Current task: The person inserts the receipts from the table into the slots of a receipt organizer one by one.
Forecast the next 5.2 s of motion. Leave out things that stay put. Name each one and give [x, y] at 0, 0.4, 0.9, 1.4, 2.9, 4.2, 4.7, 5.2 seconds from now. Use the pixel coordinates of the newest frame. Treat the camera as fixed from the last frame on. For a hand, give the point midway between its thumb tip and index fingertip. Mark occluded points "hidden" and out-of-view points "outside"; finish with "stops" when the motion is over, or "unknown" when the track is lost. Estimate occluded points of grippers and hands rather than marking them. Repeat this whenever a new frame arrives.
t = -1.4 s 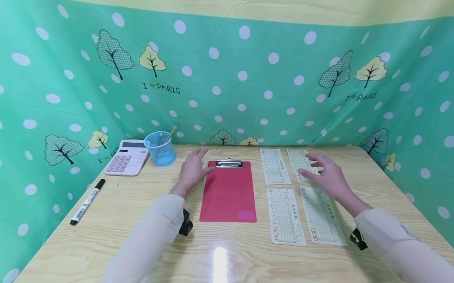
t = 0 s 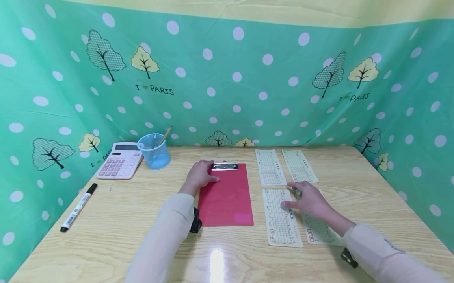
red clipboard: [226, 194] [224, 198] [223, 201] [223, 201] [222, 209] stops
printed paper receipt: [282, 216] [282, 216] [282, 216] [282, 216] [282, 217] [282, 213] [280, 210] [275, 203]
left hand: [213, 171] [211, 175] [214, 171] [214, 173] [214, 179] stops
right hand: [283, 196] [285, 201] [285, 202] [285, 203] [286, 209] [282, 199] [283, 208] [277, 198]

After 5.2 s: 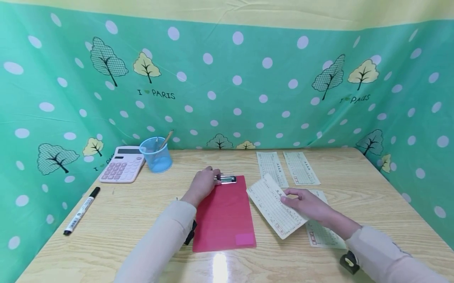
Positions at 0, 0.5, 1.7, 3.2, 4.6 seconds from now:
red clipboard: [223, 212] [224, 212] [220, 213] [223, 234] [224, 232]
printed paper receipt: [276, 205] [276, 205] [258, 204] [224, 214] [223, 212]
right hand: [278, 201] [278, 201] [263, 200] [235, 206] [233, 205]

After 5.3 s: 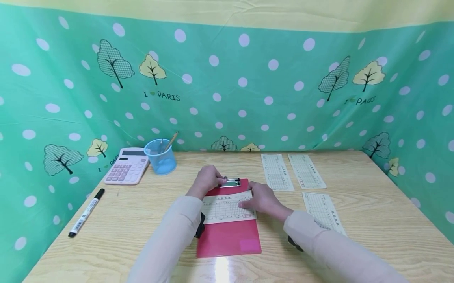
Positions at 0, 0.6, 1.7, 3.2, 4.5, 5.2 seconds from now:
red clipboard: [228, 230] [228, 225] [229, 218] stops
printed paper receipt: [228, 208] [228, 203] [227, 195] stops
right hand: [240, 201] [240, 196] [241, 189] [240, 186] [239, 187] [257, 180]

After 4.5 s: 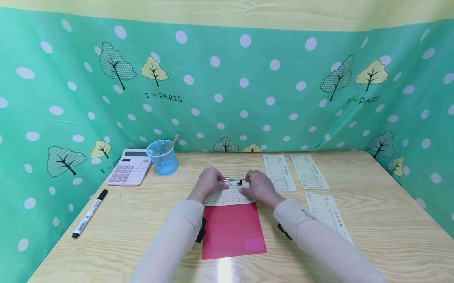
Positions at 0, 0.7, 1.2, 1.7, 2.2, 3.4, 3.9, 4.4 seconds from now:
printed paper receipt: [327, 215] [327, 215] [327, 215] [327, 215] [327, 215] [345, 224] [345, 227] [347, 221]
right hand: [240, 188] [259, 181] [286, 179] [325, 186] [336, 203] [333, 217] [334, 220] [338, 215]

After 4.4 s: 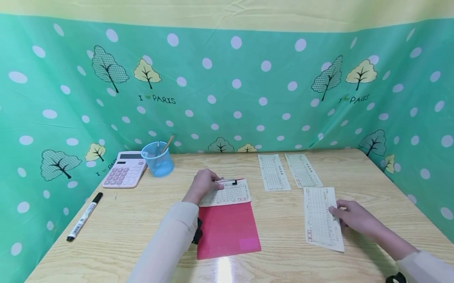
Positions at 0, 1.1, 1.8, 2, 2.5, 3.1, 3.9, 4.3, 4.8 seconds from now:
red clipboard: [227, 217] [227, 217] [227, 217] [227, 217] [227, 217] [228, 228] [228, 227] stops
printed paper receipt: [323, 217] [321, 207] [301, 191] [278, 189] [245, 193] [222, 206] [216, 205] [215, 204] [213, 201]
right hand: [330, 213] [328, 217] [324, 195] [314, 188] [274, 188] [242, 200] [231, 196] [238, 194] [244, 193]

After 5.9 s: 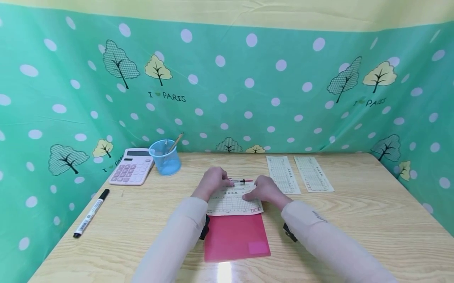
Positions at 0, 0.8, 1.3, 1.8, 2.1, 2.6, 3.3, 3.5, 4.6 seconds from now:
right hand: [248, 195] [244, 193] [243, 192] [244, 191] [244, 191] [245, 190] [253, 192] [262, 186] [293, 179]

